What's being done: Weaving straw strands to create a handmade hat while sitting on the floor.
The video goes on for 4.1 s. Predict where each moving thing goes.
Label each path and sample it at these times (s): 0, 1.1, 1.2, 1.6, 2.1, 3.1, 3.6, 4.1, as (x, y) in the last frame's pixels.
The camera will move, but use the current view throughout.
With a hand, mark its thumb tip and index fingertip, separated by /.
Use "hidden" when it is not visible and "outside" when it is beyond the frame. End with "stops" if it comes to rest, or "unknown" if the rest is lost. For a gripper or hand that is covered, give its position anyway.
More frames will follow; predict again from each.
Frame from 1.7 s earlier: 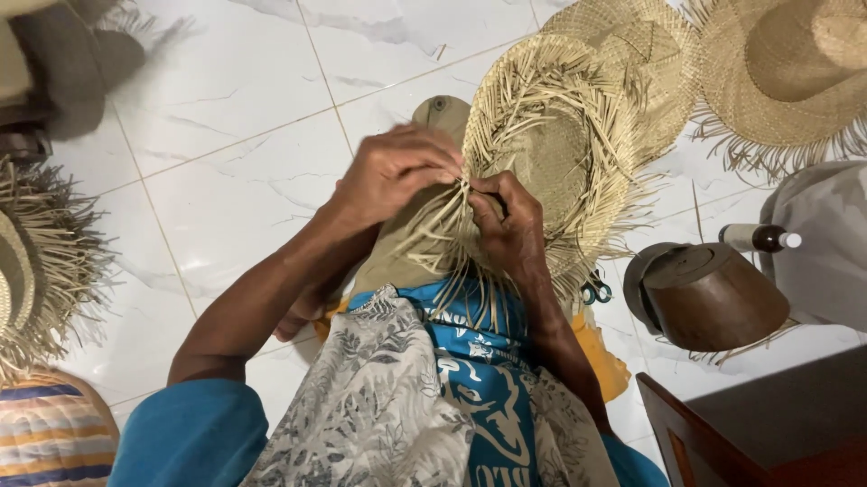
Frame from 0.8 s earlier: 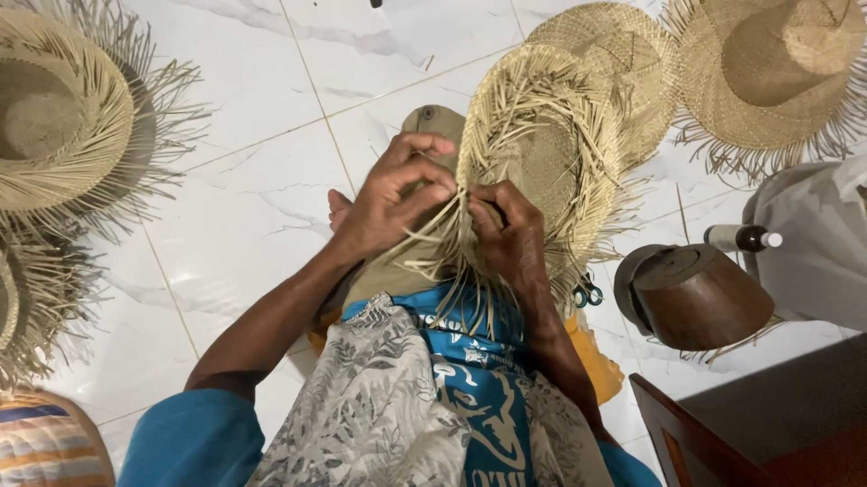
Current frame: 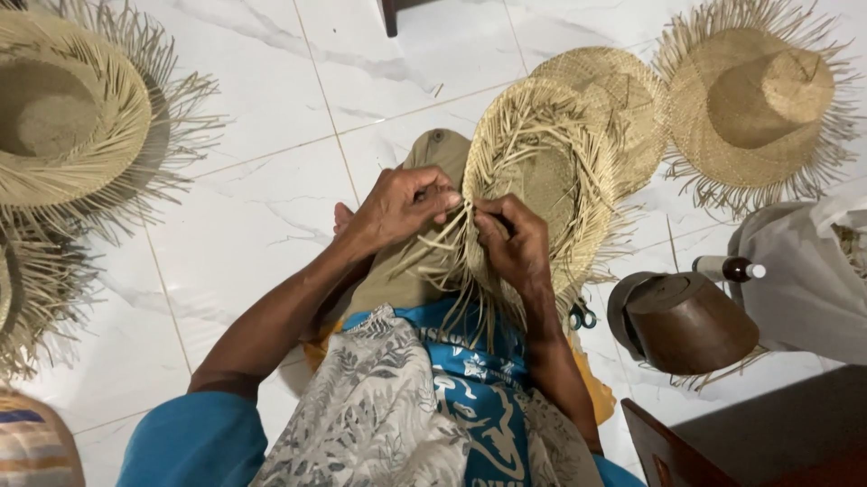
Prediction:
left hand: (456, 201)/(452, 204) (455, 192)/(453, 193) (456, 192)/(454, 191) (461, 183)/(451, 176) (461, 192)/(456, 195) (454, 193)/(449, 201) (449, 191)/(453, 195) (455, 194)/(456, 200)
right hand: (479, 212)/(479, 201) (481, 208)/(479, 197) (481, 208)/(479, 196) (471, 209)/(471, 194) (494, 236)/(471, 210) (490, 233)/(472, 210) (488, 233)/(468, 208) (494, 227)/(474, 203)

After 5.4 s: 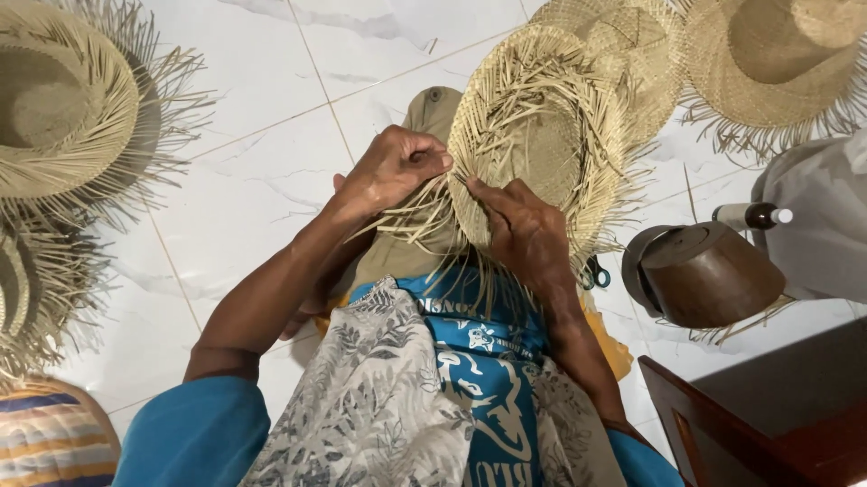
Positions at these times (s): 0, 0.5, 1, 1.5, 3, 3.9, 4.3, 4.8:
partly woven straw hat: (536, 152) (536, 155) (530, 156) (535, 146) (536, 151) (544, 161) (546, 164) (550, 165)
left hand: (443, 165)/(450, 170) (449, 169)/(449, 182) (427, 177)/(439, 186) (438, 175)/(442, 185) (437, 176)/(451, 176) (450, 162)/(463, 161) (451, 165)/(459, 166) (454, 166)/(466, 164)
right hand: (491, 202)/(467, 182) (484, 199)/(470, 176) (475, 198)/(456, 181) (481, 198)/(464, 180) (479, 190)/(463, 172) stops

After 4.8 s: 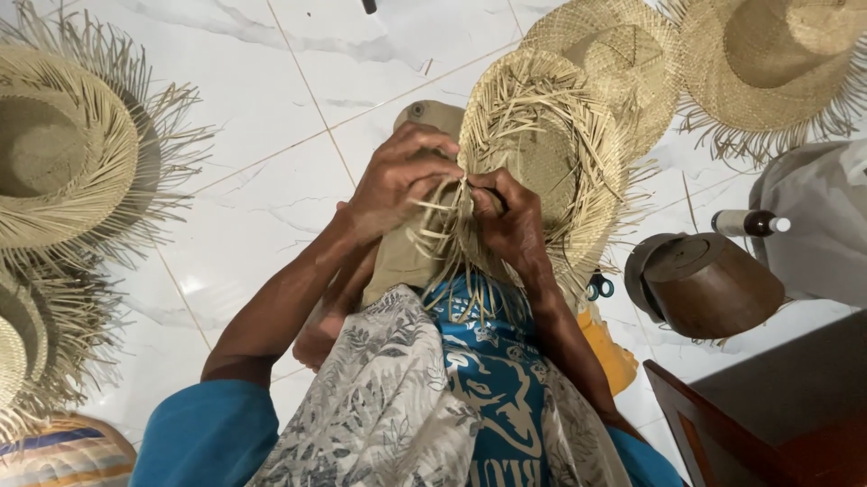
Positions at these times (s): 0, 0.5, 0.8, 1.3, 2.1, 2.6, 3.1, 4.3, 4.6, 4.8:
partly woven straw hat: (540, 169) (543, 166) (539, 169) (536, 167) (533, 163) (528, 166) (523, 158) stops
left hand: (447, 173)/(459, 171) (426, 166)/(429, 167) (441, 177)/(439, 180) (442, 172)/(442, 173) (453, 164)/(451, 162) (442, 164)/(435, 171) (429, 159)/(426, 169) (430, 171)/(438, 179) stops
right hand: (474, 192)/(471, 179) (478, 187)/(474, 176) (476, 183)/(471, 173) (472, 184)/(468, 175) (465, 184)/(461, 176) (468, 188)/(456, 171) (551, 235)/(537, 222) (476, 209)/(453, 181) (473, 205)/(448, 181) (473, 203)/(449, 179)

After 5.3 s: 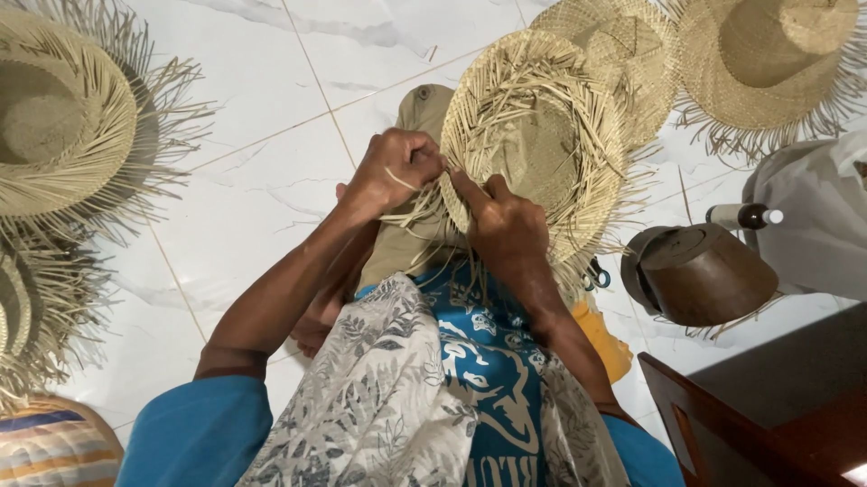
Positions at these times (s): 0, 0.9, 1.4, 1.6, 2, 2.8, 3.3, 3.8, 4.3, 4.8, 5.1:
partly woven straw hat: (532, 152) (530, 156) (533, 162) (536, 160) (539, 164) (543, 168) (544, 168) (537, 164) (538, 165) (537, 161) (543, 166)
left hand: (440, 164)/(437, 169) (432, 178)/(442, 183) (432, 175)/(440, 189) (435, 180)/(444, 191) (428, 181)/(430, 189) (443, 166)/(455, 160) (440, 156)/(444, 157) (440, 178)/(438, 180) (444, 170)/(444, 167) (458, 154)/(447, 163) (452, 161)/(443, 149)
right hand: (470, 197)/(448, 173) (475, 194)/(451, 180) (466, 192)/(457, 187) (464, 192)/(459, 187) (466, 184)/(464, 179) (469, 186)/(470, 177) (472, 182)/(473, 174) (468, 185)/(468, 176) (468, 186)/(468, 179) (466, 178)/(465, 171) (467, 184)/(461, 170)

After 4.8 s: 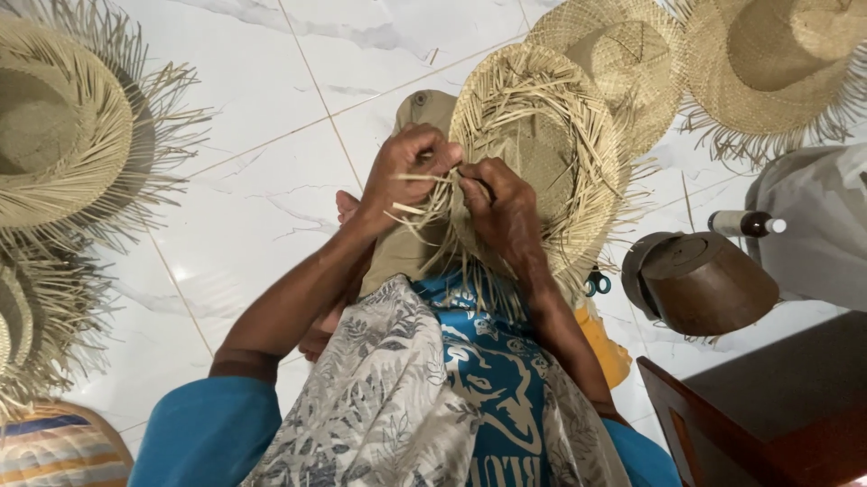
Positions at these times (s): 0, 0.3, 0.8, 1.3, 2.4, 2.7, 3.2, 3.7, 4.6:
partly woven straw hat: (535, 162) (542, 167) (557, 171) (552, 169) (542, 152) (539, 148) (546, 143) (542, 143) (540, 125)
left hand: (457, 155)/(446, 164) (451, 162)/(442, 150) (451, 178)/(437, 182) (464, 172)/(458, 180) (379, 203)/(380, 209) (437, 175)/(426, 151) (368, 198)/(371, 193) (449, 199)/(443, 180) (448, 164)/(442, 167)
right hand: (465, 179)/(464, 172) (466, 185)/(460, 171) (508, 259)/(496, 207) (543, 245)/(526, 209) (499, 192)/(489, 160) (500, 185)/(486, 153) (505, 183)/(489, 151) (501, 186)/(484, 153) (484, 194)/(462, 167)

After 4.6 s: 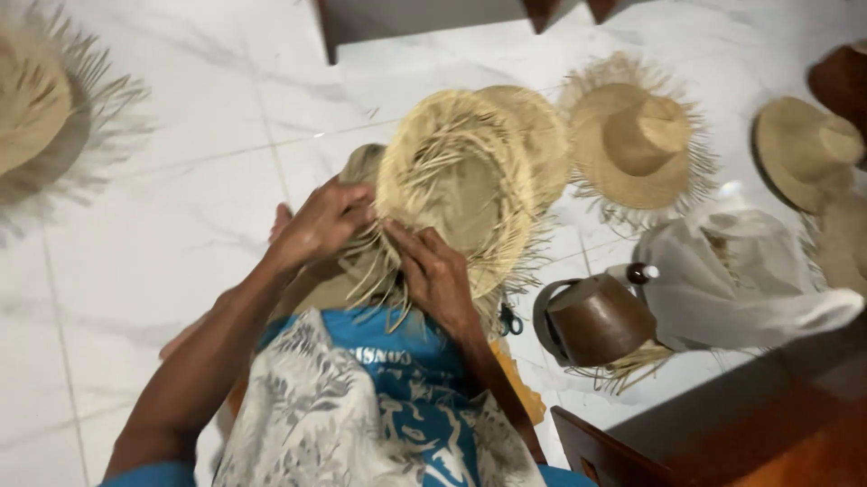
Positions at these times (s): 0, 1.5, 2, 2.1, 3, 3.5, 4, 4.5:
left hand: (372, 220)/(367, 222) (363, 209)/(369, 215) (356, 211)/(369, 217) (354, 211)/(368, 218) (366, 205)/(373, 213) (367, 206)/(374, 214) (372, 210)/(370, 225) (375, 214)/(383, 189)
right hand: (404, 249)/(386, 223) (400, 240)/(380, 219) (399, 240)/(377, 215) (402, 239)/(376, 216) (399, 239)/(387, 222) stops

